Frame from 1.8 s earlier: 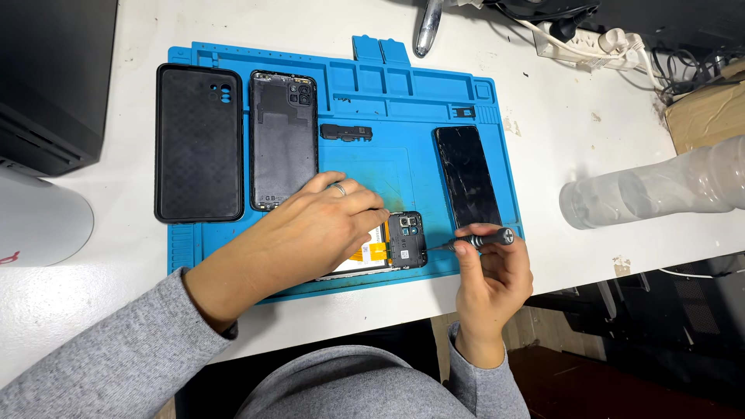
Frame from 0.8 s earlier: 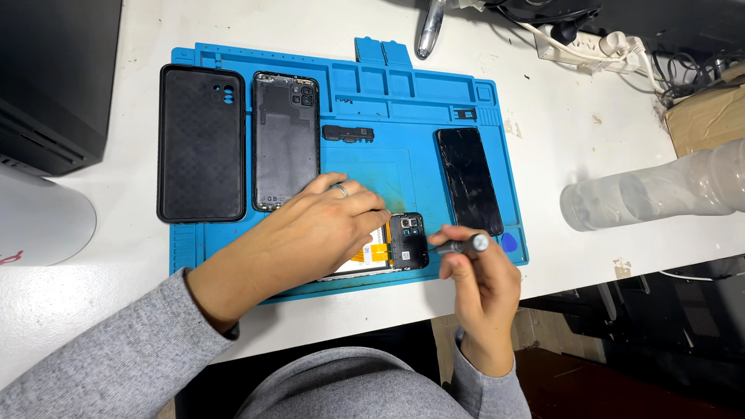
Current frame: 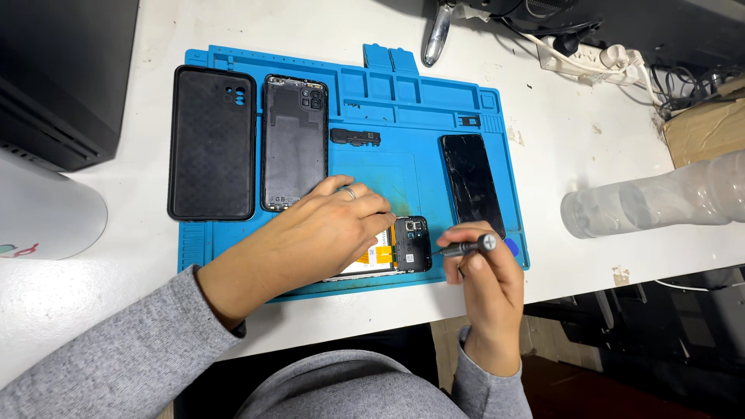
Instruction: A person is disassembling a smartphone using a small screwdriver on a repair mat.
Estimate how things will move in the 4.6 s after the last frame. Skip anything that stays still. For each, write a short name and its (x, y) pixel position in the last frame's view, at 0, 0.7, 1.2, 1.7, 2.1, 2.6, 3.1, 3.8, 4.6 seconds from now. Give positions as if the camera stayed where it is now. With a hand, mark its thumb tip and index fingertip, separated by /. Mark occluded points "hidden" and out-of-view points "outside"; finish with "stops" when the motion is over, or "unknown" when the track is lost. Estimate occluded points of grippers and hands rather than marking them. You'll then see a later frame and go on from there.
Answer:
small precision screwdriver: (463, 248) (476, 249) (477, 241) (479, 247) (477, 251) (475, 251) (480, 252) (478, 247) (475, 250)
right hand: (471, 251)/(450, 234) (474, 248)/(467, 244) (471, 239)/(495, 235) (466, 244)/(463, 237) (456, 252)/(467, 249) (463, 251)/(472, 248) (469, 248)/(490, 247) (475, 248)/(484, 244) (473, 255)/(465, 234)

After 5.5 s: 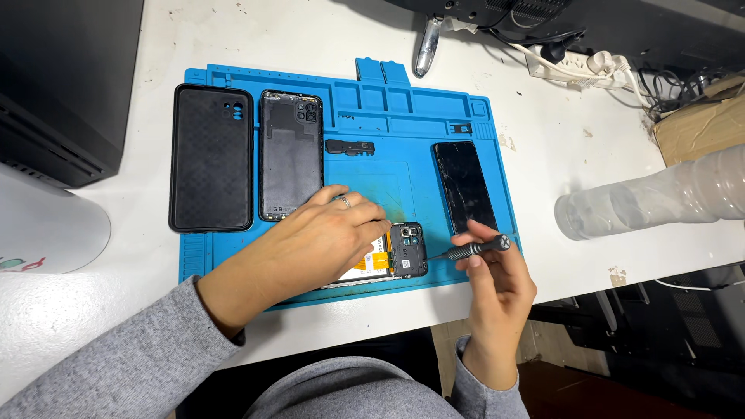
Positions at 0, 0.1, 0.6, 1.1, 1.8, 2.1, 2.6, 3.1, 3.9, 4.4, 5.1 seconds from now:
small precision screwdriver: (471, 249) (471, 250) (473, 250) (537, 224) (508, 202) stops
opened smartphone with exposed battery: (360, 255) (359, 255) (361, 255) (367, 251) (374, 251) (370, 252) (371, 252) (382, 225) (382, 203) (383, 220) (382, 226)
left hand: (369, 243)/(377, 234) (371, 244)/(378, 234) (371, 244)/(381, 237) (369, 244)/(386, 234) (377, 289)/(393, 222) (367, 294)/(383, 225) (360, 284)/(398, 218) (355, 241)/(403, 208) (394, 206)/(400, 190) (398, 213)/(402, 217) (405, 232)/(410, 230)
right hand: (472, 257)/(472, 227) (475, 256)/(470, 230) (475, 255)/(477, 234) (539, 233)/(553, 223) (508, 212)/(516, 211) (530, 212)/(531, 208) (477, 238)/(473, 231) (427, 236)/(436, 237) (419, 209)/(417, 195) (439, 213)/(442, 194) (463, 203)/(462, 197)

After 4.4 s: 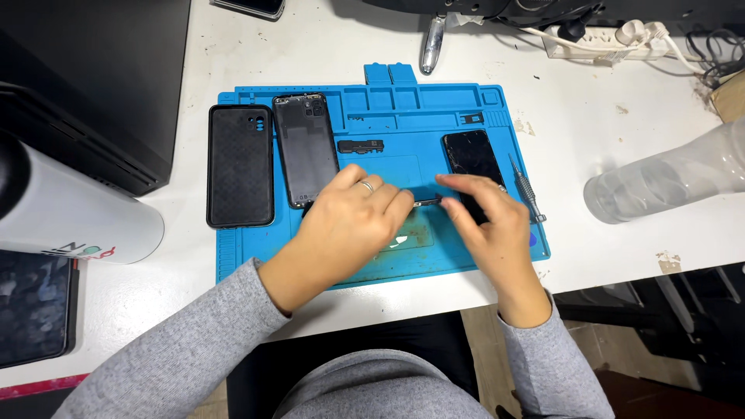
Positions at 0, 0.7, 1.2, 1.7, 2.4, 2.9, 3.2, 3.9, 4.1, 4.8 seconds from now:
opened smartphone with exposed battery: (377, 206) (375, 211) (374, 203) (321, 200) (325, 230) (332, 244) (332, 255) stops
left hand: (397, 201)/(401, 204) (406, 219)/(410, 216) (402, 205)/(411, 202) (332, 178)/(338, 164) (346, 211)/(350, 198) (353, 233)/(357, 215) (356, 237)/(350, 226) (334, 224)/(342, 221) (334, 218)/(336, 225) (389, 197)/(389, 194)
right hand: (440, 199)/(440, 181) (464, 188)/(462, 182) (467, 187)/(463, 184) (419, 237)/(415, 232) (417, 229)/(421, 233) (433, 167)/(440, 171) (412, 128)/(416, 128) (366, 115)/(363, 114) (374, 121)/(373, 118) (457, 233)/(455, 229)

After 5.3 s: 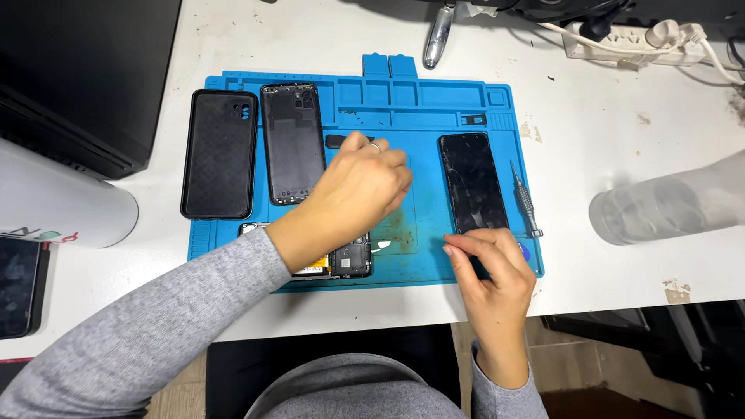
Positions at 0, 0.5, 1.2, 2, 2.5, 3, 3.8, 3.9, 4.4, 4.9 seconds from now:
opened smartphone with exposed battery: (306, 251) (306, 251) (306, 251) (306, 251) (306, 251) (311, 252) (346, 240) (347, 241) (344, 239) (341, 235)
left hand: (398, 190)/(394, 191) (399, 184)/(402, 188) (340, 104)/(338, 117) (321, 130)/(324, 127) (316, 209)/(322, 198) (313, 287)/(329, 222) (342, 263)/(369, 190) (343, 263)/(372, 193) (340, 264)/(361, 193) (339, 263)/(363, 197)
right hand: (449, 242)/(448, 238) (428, 245)/(426, 242) (414, 238)/(414, 240) (381, 102)/(379, 103) (406, 131)/(403, 126) (413, 184)/(410, 179) (413, 212)/(402, 204) (411, 215)/(404, 209) (411, 209)/(400, 211) (413, 206)/(407, 203)

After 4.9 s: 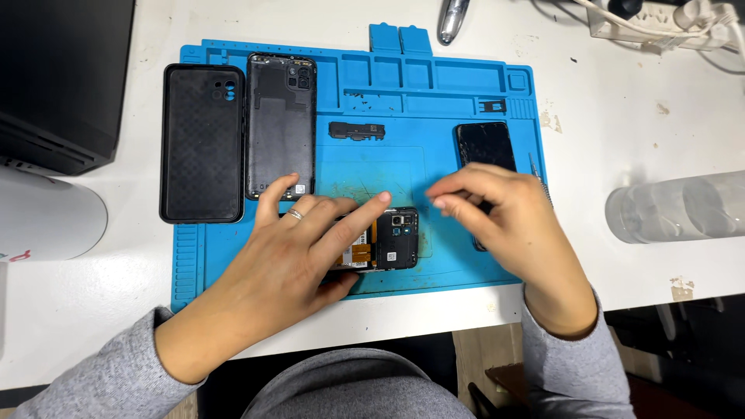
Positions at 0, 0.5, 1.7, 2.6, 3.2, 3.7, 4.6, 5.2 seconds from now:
small precision screwdriver: (534, 170) (534, 170) (480, 246) (466, 268) (456, 267) (460, 267) (455, 259) (445, 278)
left hand: (348, 269)/(382, 201) (350, 272)/(377, 199) (354, 274)/(363, 226) stops
right hand: (434, 208)/(426, 203) (563, 231)/(571, 228) (454, 248)/(458, 238) (456, 267)/(459, 255) (429, 270)/(453, 263) (434, 270)/(438, 259) (434, 271)/(461, 246) (437, 284)/(450, 272)

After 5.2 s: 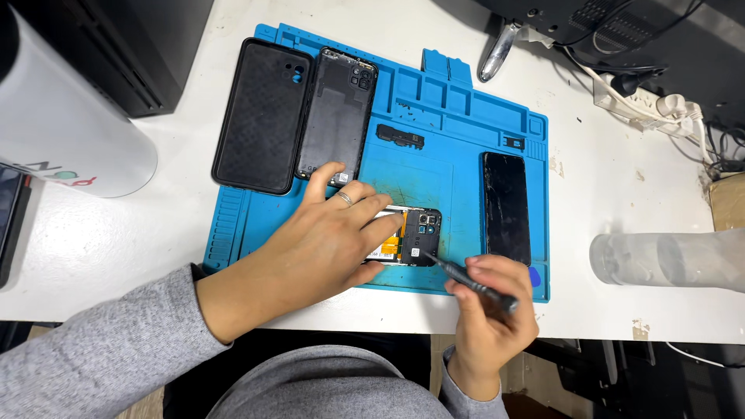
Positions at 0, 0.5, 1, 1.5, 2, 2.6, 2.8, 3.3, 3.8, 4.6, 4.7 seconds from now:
small precision screwdriver: (470, 280) (456, 285) (456, 286) (455, 284) (450, 285) (448, 282) (450, 284) (456, 285) (464, 285) (458, 285) (458, 286)
right hand: (465, 285)/(478, 275) (441, 287)/(457, 278) (441, 286)/(457, 278) (439, 288)/(452, 277) (430, 293)/(443, 270) (440, 289)/(452, 277) (435, 289)/(442, 277) (441, 282)/(442, 277) (447, 280)/(473, 282) (437, 283)/(463, 283) (437, 284)/(462, 284)

